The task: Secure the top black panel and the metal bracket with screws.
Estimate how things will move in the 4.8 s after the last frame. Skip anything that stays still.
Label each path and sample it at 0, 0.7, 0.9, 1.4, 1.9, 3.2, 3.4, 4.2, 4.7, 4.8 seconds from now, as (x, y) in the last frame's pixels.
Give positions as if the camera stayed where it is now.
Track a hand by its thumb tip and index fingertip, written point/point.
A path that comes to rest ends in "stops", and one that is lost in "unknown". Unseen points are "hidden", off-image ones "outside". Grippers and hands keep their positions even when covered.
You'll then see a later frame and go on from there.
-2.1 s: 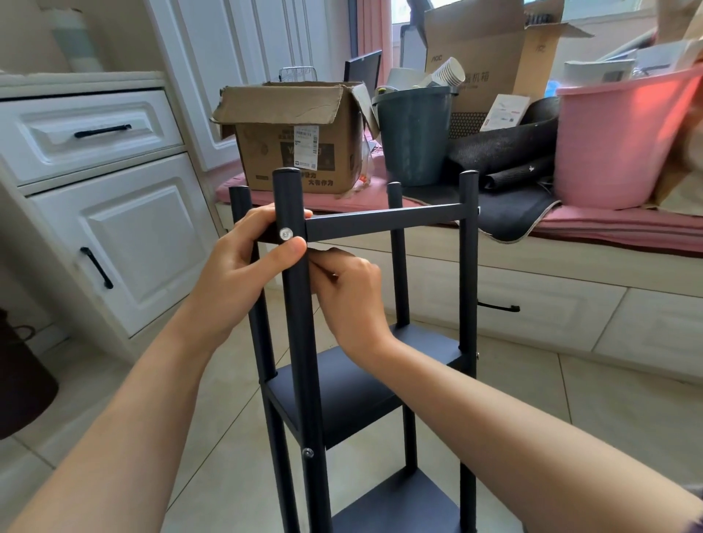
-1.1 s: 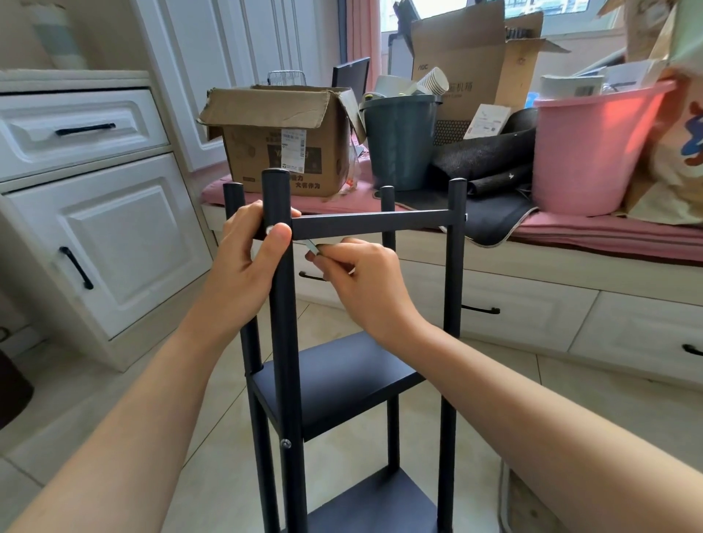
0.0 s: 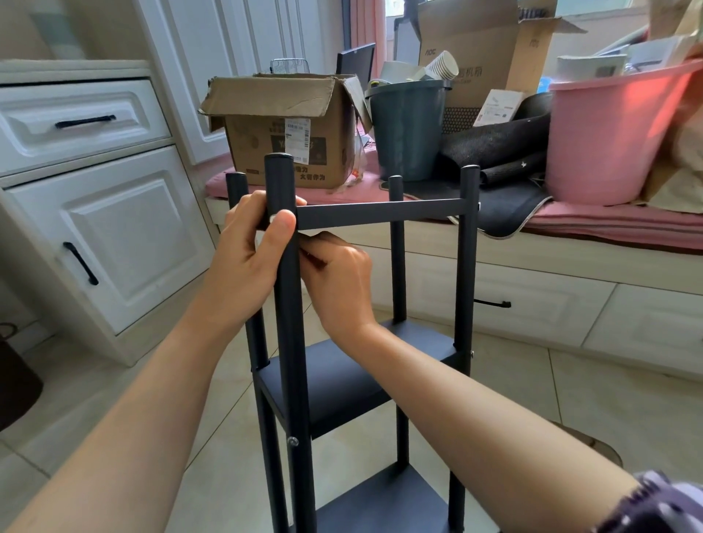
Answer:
black three-tier shelf rack: (351, 374) (353, 378) (358, 377) (360, 377) (358, 375) (360, 377) (363, 366) (388, 352) (380, 343) (378, 340)
small silver wrench: (312, 241) (332, 244) (332, 239) (333, 238) (316, 243) hidden hidden (406, 257) (413, 341) (409, 373)
left hand: (288, 208)/(303, 207) (297, 205)/(308, 208) (305, 206)/(319, 207) (311, 205)/(322, 205) (303, 207)/(314, 206) (360, 247)/(316, 175) (354, 277)/(316, 208) (411, 425)/(392, 342) (383, 409)/(374, 332) (381, 407)/(373, 331)
right hand: (295, 246)/(291, 252) (348, 257)/(335, 259) (345, 251)/(331, 253) (342, 247)/(332, 257) (315, 254)/(312, 248) (351, 329)/(331, 334) (358, 310)/(338, 314) (400, 275)/(383, 275) (412, 359)/(409, 369) (411, 390)/(410, 400)

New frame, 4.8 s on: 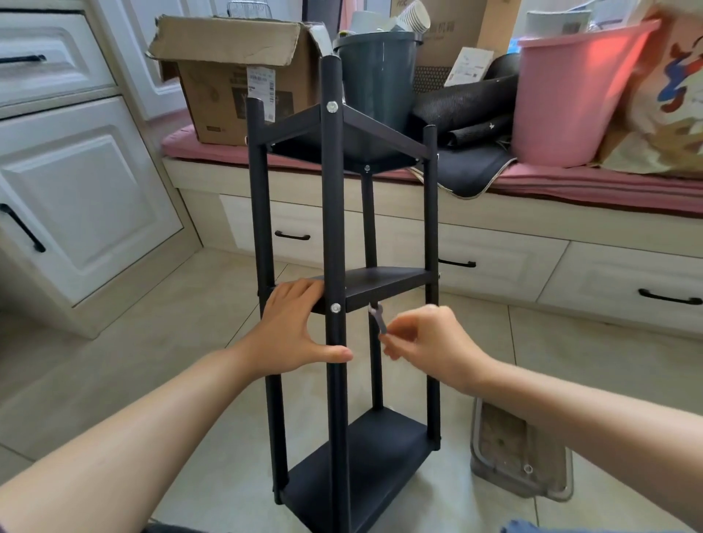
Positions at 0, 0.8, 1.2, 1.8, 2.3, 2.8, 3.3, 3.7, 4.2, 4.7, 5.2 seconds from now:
small silver wrench: (379, 320) (349, 328) (346, 324) (349, 331) (352, 329) (349, 323) (336, 319) (331, 319) (324, 318) (325, 314) (317, 319)
left hand: (353, 350)/(344, 282) (350, 351)/(344, 284) (352, 349)/(349, 285) (355, 353)/(353, 287) (354, 351)/(351, 286) (352, 353)/(350, 288) (344, 354)/(350, 291) (329, 355)/(336, 289) (314, 349)/(318, 285) stops
right hand: (381, 334)/(380, 343) (351, 339)/(343, 340) (348, 335)/(339, 328) (352, 343)/(344, 336) (357, 342)/(347, 340) (354, 336)/(345, 330) (332, 328)/(328, 322) (315, 320)/(313, 326) (334, 330)/(327, 325) (333, 324)/(323, 317) (322, 330)/(319, 322)

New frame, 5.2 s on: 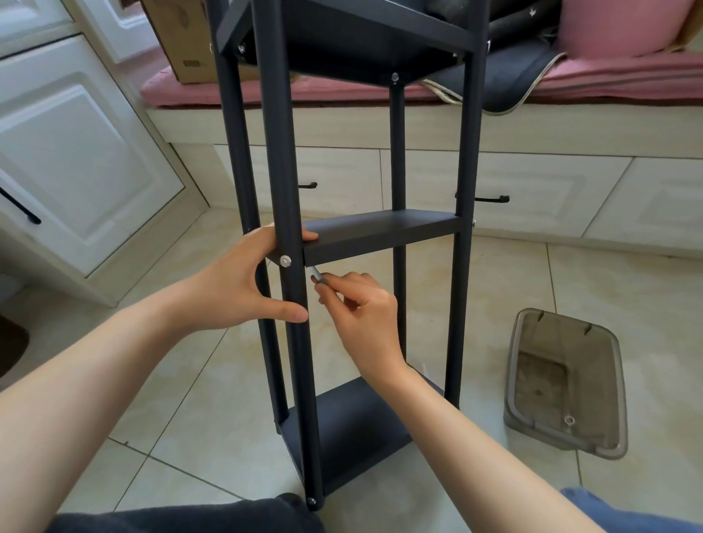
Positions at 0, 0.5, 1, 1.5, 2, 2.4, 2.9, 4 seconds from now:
black three-tier shelf rack: (349, 233) (353, 233) (355, 234) (355, 232) (364, 231) (371, 232) (390, 231) (354, 236)
small silver wrench: (316, 275) (310, 274) (319, 273) (328, 271) (324, 277) (331, 280) (353, 281) (411, 328)
left hand: (309, 312)/(316, 230) (311, 313)/(318, 232) (311, 311)/(320, 230) (312, 311)/(322, 228) (317, 311)/(327, 231) (329, 315)/(340, 232) (357, 314)/(365, 226) (262, 194)/(224, 182)
right hand: (323, 288)/(319, 278) (310, 277)/(308, 275) (327, 285)/(319, 282) (336, 283)/(328, 272) (326, 289)/(322, 281) (318, 287)/(316, 285) (350, 286)/(337, 289) (413, 353)/(403, 365)

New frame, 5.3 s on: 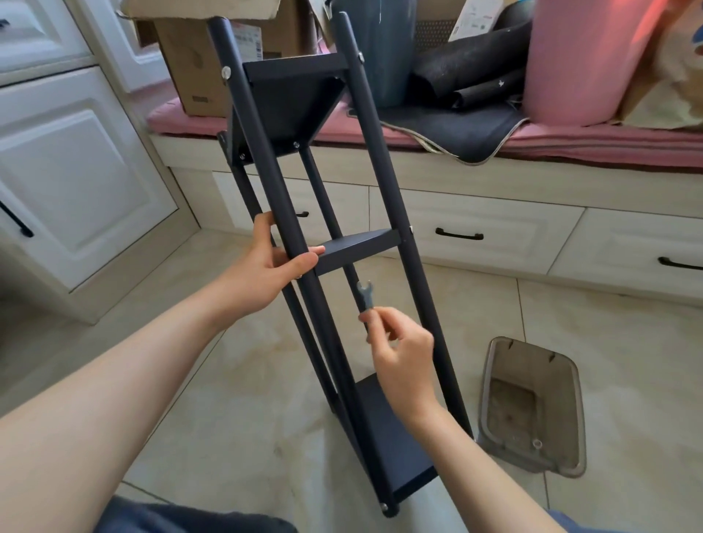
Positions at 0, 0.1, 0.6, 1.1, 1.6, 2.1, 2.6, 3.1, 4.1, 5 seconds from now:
small silver wrench: (367, 299) (351, 306) (341, 297) (341, 293) (338, 293) (337, 288) (338, 288) (342, 284) hidden (340, 284)
left hand: (315, 250)/(289, 215) (317, 255)/(291, 215) (321, 265)/(297, 225) (324, 264)/(300, 225) (323, 264)/(298, 225) (323, 268)/(301, 232) (323, 263)/(299, 225) (323, 263)/(299, 223) (321, 266)/(301, 229) (323, 263)/(294, 220)
right hand: (373, 315)/(361, 318) (359, 325)/(346, 330) (353, 316)/(337, 317) (355, 304)/(341, 304) (343, 305)/(336, 304) (328, 295)/(320, 290) (343, 299)/(334, 300) (347, 295)/(340, 297) (330, 289)/(324, 284) (350, 295)/(343, 302)

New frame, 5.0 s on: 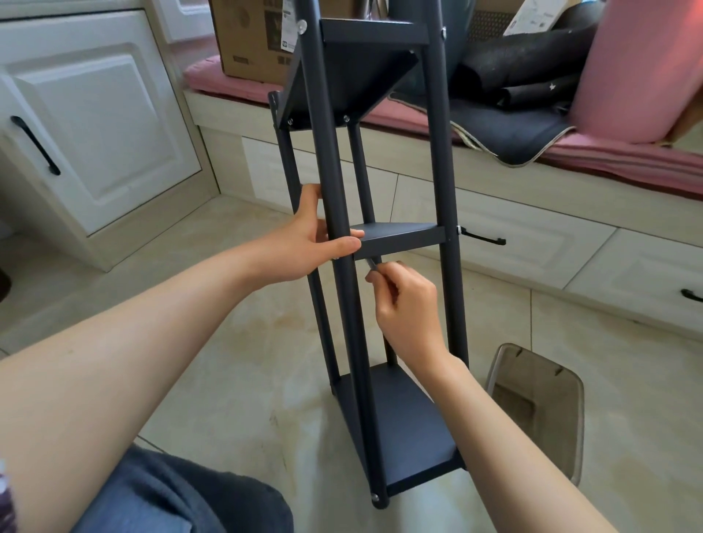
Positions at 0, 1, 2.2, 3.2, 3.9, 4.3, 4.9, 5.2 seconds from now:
black three-tier shelf rack: (372, 236) (381, 239) (364, 244) (334, 252) (382, 255) (385, 262) (401, 256) (400, 250)
small silver wrench: (371, 264) hidden (388, 285) (450, 272) (497, 284) (511, 284) (369, 313) (380, 311)
left hand: (360, 239)/(337, 192) (365, 246)/(346, 204) (372, 237)/(341, 207) (261, 212)/(269, 206) (298, 247)/(280, 205) (306, 239)/(292, 204) (354, 218)/(341, 187) (372, 211)/(355, 181)
right hand: (380, 277)/(372, 283) (358, 272)/(353, 275) (391, 302)/(379, 319) (452, 292)/(446, 305) (499, 298)/(486, 313) (517, 296)/(499, 306) (378, 331)/(366, 336) (386, 331)/(372, 328)

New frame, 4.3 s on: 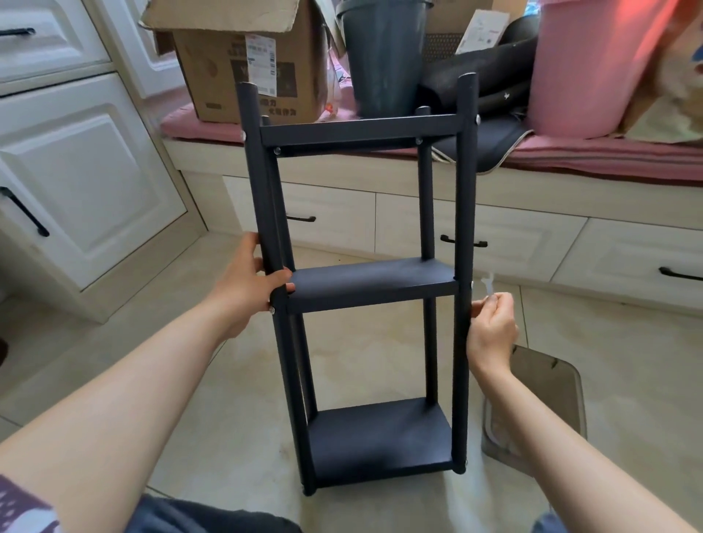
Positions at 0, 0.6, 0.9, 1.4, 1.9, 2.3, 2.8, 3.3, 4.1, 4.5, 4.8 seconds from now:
black three-tier shelf rack: (368, 281) (379, 276) (378, 271) (366, 271) (372, 272) (372, 274) (375, 273) (375, 272) (383, 275) stops
small silver wrench: (489, 287) (359, 333) (368, 329) (354, 311) (350, 306) (347, 305) (338, 305) (338, 306) (342, 310) (339, 308) (335, 308)
left hand: (290, 270)/(273, 240) (331, 247)/(315, 221) (346, 239)/(327, 213) (334, 237)/(312, 219) (338, 241)/(317, 220) (339, 242)/(317, 223) (333, 241)/(314, 221) (325, 243)/(308, 221) (331, 245)/(313, 219) stops
right hand: (496, 298)/(481, 309) (369, 348)/(358, 355) (376, 347)/(363, 347) (363, 325)/(353, 321) (353, 314)/(348, 308) (348, 311)/(344, 303) (337, 309)/(335, 310) (344, 313)/(338, 311) (346, 320)/(340, 319) (343, 313)/(338, 317) (339, 312)/(336, 314)

